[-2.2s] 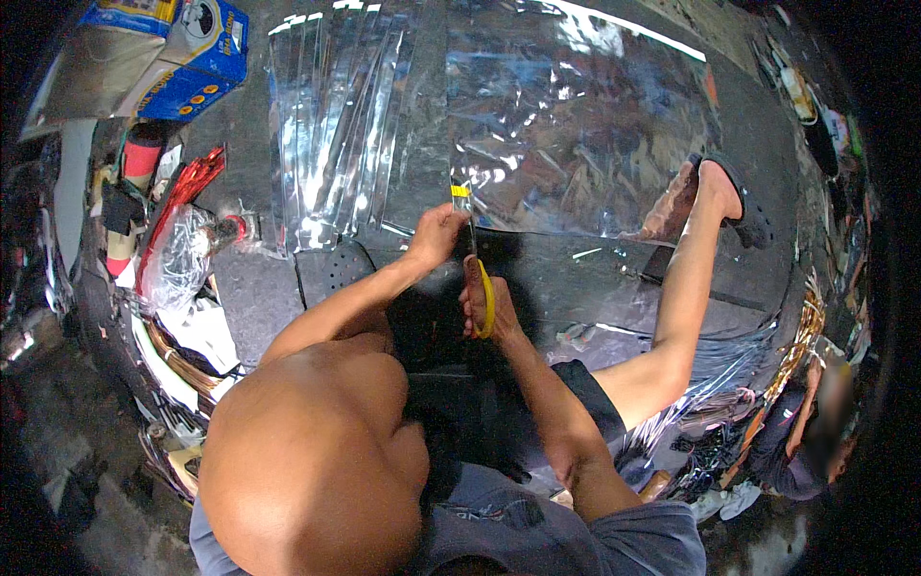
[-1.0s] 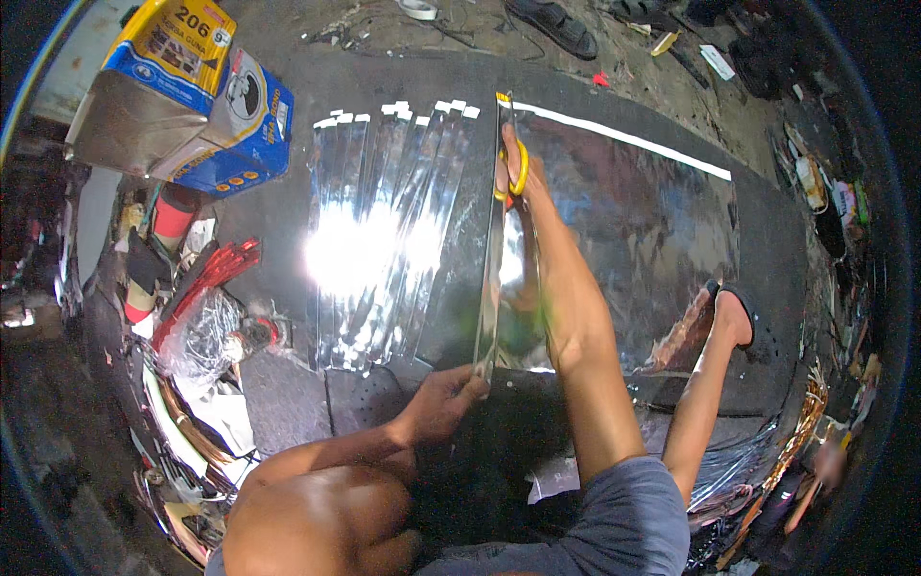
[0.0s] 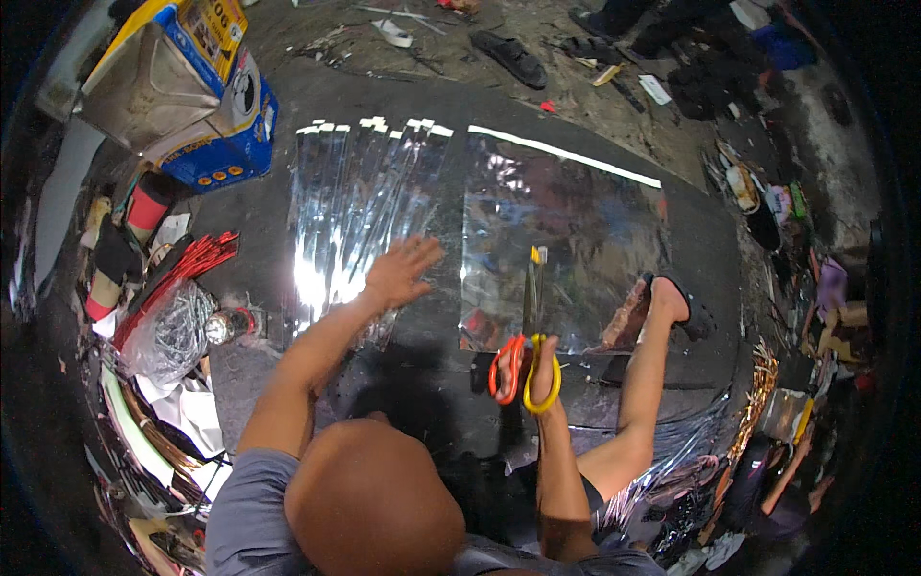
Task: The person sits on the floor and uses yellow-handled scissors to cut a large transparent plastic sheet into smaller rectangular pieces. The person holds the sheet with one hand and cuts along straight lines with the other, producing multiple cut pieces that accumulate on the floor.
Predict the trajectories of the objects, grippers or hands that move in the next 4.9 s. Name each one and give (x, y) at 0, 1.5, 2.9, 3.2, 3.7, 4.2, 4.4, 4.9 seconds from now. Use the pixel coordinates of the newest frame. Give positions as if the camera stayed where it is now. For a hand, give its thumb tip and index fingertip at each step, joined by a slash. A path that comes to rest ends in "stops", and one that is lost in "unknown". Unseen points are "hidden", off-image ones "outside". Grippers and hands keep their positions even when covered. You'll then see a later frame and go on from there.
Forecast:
yellow and red handled scissors: (528, 331) (453, 417) (416, 385) (419, 383) (415, 373) (415, 371) (415, 338) (417, 223)
large shiny plastic sheet: (564, 242) (564, 242) (515, 244) (515, 244) (515, 246) (512, 242) stops
left hand: (429, 287)/(437, 250) (405, 308)/(403, 315) (409, 301)/(403, 311) (416, 323)/(410, 333) (406, 332)/(401, 340) (408, 332)/(408, 339) (409, 330)/(409, 340) (410, 342)/(407, 348)
right hand: (560, 337)/(512, 367) (471, 414)/(441, 448) (422, 383)/(407, 416) (420, 379)/(408, 415) (413, 369)/(405, 407) (410, 369)/(409, 401) (418, 334)/(409, 367) (414, 218)/(413, 237)

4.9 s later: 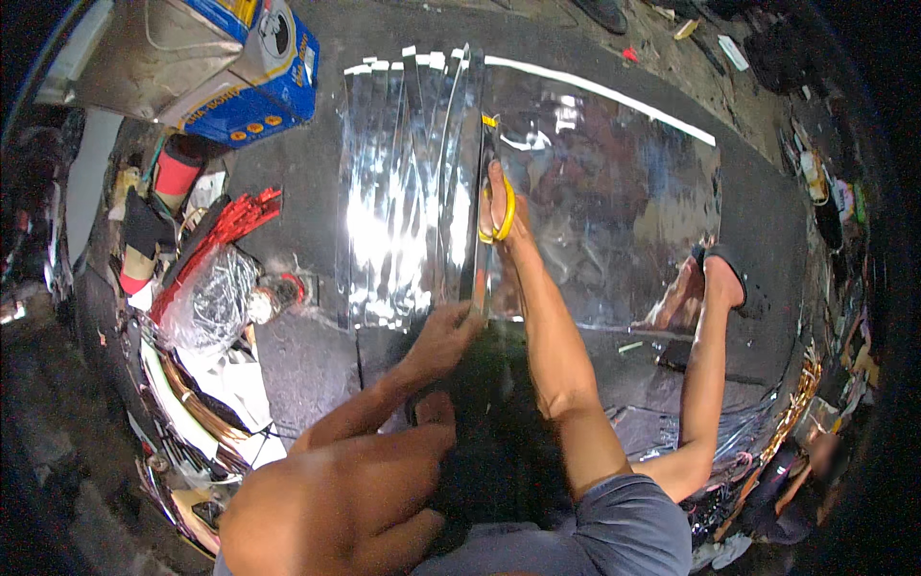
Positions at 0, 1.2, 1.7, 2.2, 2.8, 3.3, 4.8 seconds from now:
yellow and red handled scissors: (492, 176) (534, 312) (492, 388) (501, 359) (502, 360) (504, 290) (508, 96)
large shiny plastic sheet: (604, 202) (608, 213) (606, 226) (606, 219) (608, 216) (609, 208) (611, 207)
left hand: (485, 318)/(480, 322) (490, 285)/(472, 272) (489, 276)/(484, 285) (495, 283)/(484, 293) (494, 308)/(486, 313) (498, 305)/(495, 317) (475, 340)/(475, 345)
right hand: (491, 171)/(486, 191) (551, 305)/(515, 338) (499, 390)/(479, 418) (502, 362)/(488, 393) (503, 361)/(488, 393) (508, 283)/(495, 318) (508, 79)/(504, 108)

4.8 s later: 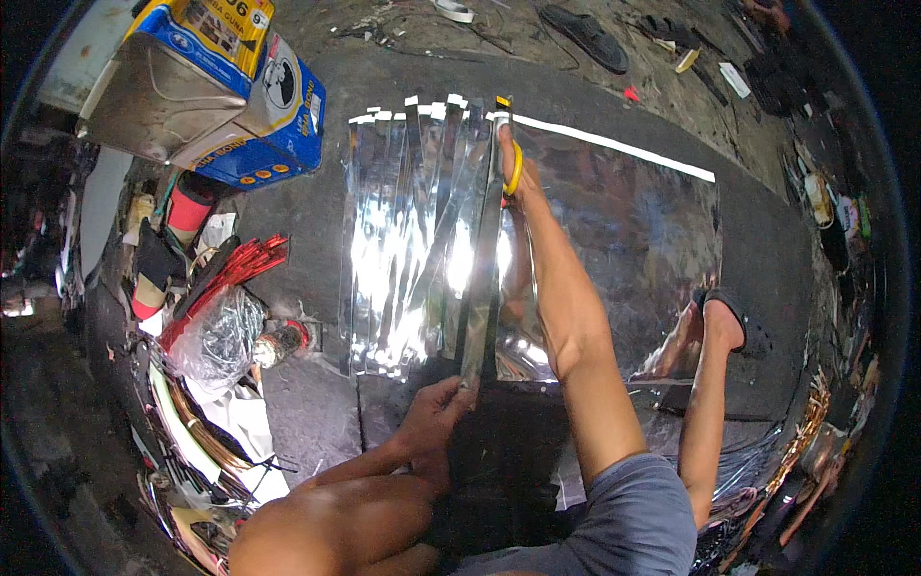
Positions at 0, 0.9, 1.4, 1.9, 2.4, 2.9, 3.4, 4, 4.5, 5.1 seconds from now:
yellow and red handled scissors: (508, 147) (547, 403) (499, 428) (507, 400) (505, 396) (511, 359) (524, 237) (529, 136) (555, 196) (516, 444)
large shiny plastic sheet: (613, 252) (613, 252) (612, 252) (614, 248) (613, 253) (615, 253) (620, 255) (629, 254) (629, 254) (624, 272)
shiny plastic strip: (485, 252) (469, 232) (469, 232) (469, 232) (469, 232) (469, 232) (469, 232) (469, 232) hidden hidden
left hand: (469, 393)/(470, 397) (509, 352)/(499, 352) (497, 319)/(498, 322) (504, 326)/(497, 333) (502, 347)/(501, 352) (504, 346)/(500, 357) (510, 362)/(505, 372) (493, 389)/(490, 394) (443, 344)/(421, 329) (513, 330)/(511, 336)
right hand: (507, 131)/(505, 157) (563, 399)/(529, 425) (506, 428)/(485, 458) (510, 401)/(491, 431) (507, 398)/(491, 426) (513, 358)/(499, 387) (516, 237)/(518, 241) (529, 121)/(516, 139) (562, 178)/(544, 220) (524, 445)/(501, 472)

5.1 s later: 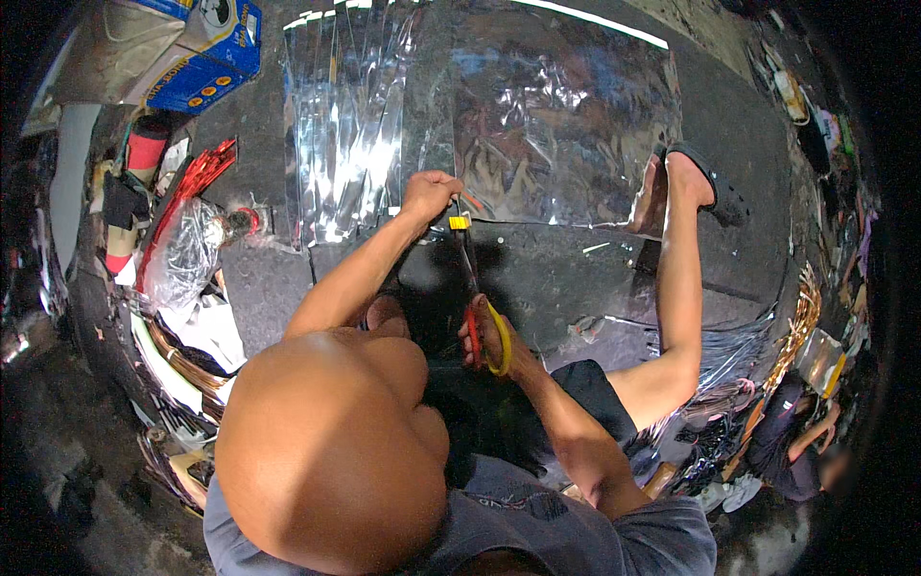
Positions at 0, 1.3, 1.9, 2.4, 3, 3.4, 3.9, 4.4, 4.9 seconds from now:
yellow and red handled scissors: (476, 298) (478, 251) (470, 118) (467, 22) (507, 69) (518, 288) (496, 268) (492, 261) (493, 247)
large shiny plastic sheet: (567, 115) (565, 111) (568, 103) (574, 97) (574, 97) (574, 114) stops
shiny plastic strip: hidden hidden (460, 134) (449, 94) (409, 94) hidden hidden hidden hidden
left hand: (461, 185)/(459, 192) (466, 206)/(466, 215) (469, 205)/(467, 219) (451, 216)/(456, 229) (417, 203)/(399, 188) (476, 194)/(473, 198) (477, 189)/(468, 202) (480, 209)/(486, 213) (483, 206)/(485, 212)
right hand: (483, 294)/(467, 334) (474, 246)/(473, 291) (458, 136)/(469, 112) (458, 1)/(465, 24) (516, 52)/(495, 92) (532, 278)/(502, 320) (494, 264)/(484, 303) (486, 268)/(481, 294) (483, 256)/(484, 286)

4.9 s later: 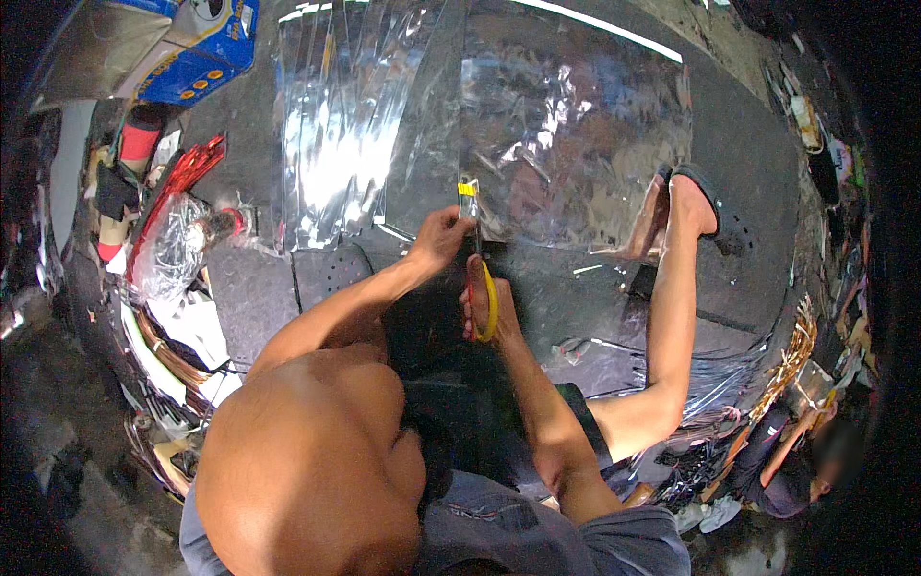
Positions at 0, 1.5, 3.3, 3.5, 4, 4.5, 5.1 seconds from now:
yellow and red handled scissors: (479, 264) (487, 24) (558, 378) (563, 381) (490, 346) (475, 319) (417, 300)
large shiny plastic sheet: (576, 127) (588, 116) (577, 126) (582, 121) (540, 132) (521, 110) (528, 113)
left hand: (472, 219)/(474, 224) (430, 245)/(432, 260) (501, 181)/(500, 180) (488, 164)/(489, 164) (432, 189)/(437, 195) (431, 179)/(431, 186) (425, 188)/(422, 193)
right hand: (467, 272)/(467, 302) outside/(481, 45) (583, 378)/(534, 394) (584, 385)/(529, 398) (497, 359)/(461, 381) (475, 329)/(458, 357) (420, 299)/(408, 334)

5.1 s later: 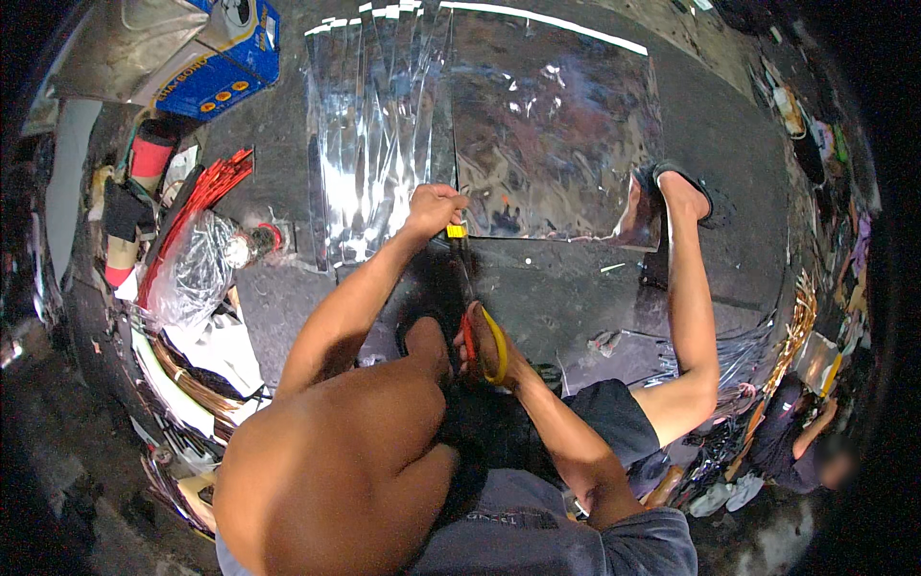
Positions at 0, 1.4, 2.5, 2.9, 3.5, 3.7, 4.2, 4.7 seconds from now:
yellow and red handled scissors: (471, 307) (481, 272) (476, 168) (469, 79) (469, 24) (499, 46) (515, 314) (494, 295)
shiny plastic strip: hidden hidden (460, 151) (461, 120) (434, 107) (422, 113) hidden hidden
left hand: (465, 200)/(461, 205) (466, 219)/(462, 227) (470, 213)/(471, 227) (471, 227)/(468, 240) (422, 239)/(419, 250) (410, 219)/(385, 208) (473, 216)/(467, 210) (471, 209)/(470, 211)
right hand: (476, 304)/(462, 341) (483, 270)/(468, 311) (468, 162)/(470, 191) (460, 75)/(463, 83) (474, 5)/(466, 47) (509, 26)/(491, 72) (529, 305)/(504, 347) (499, 285)/(485, 327)

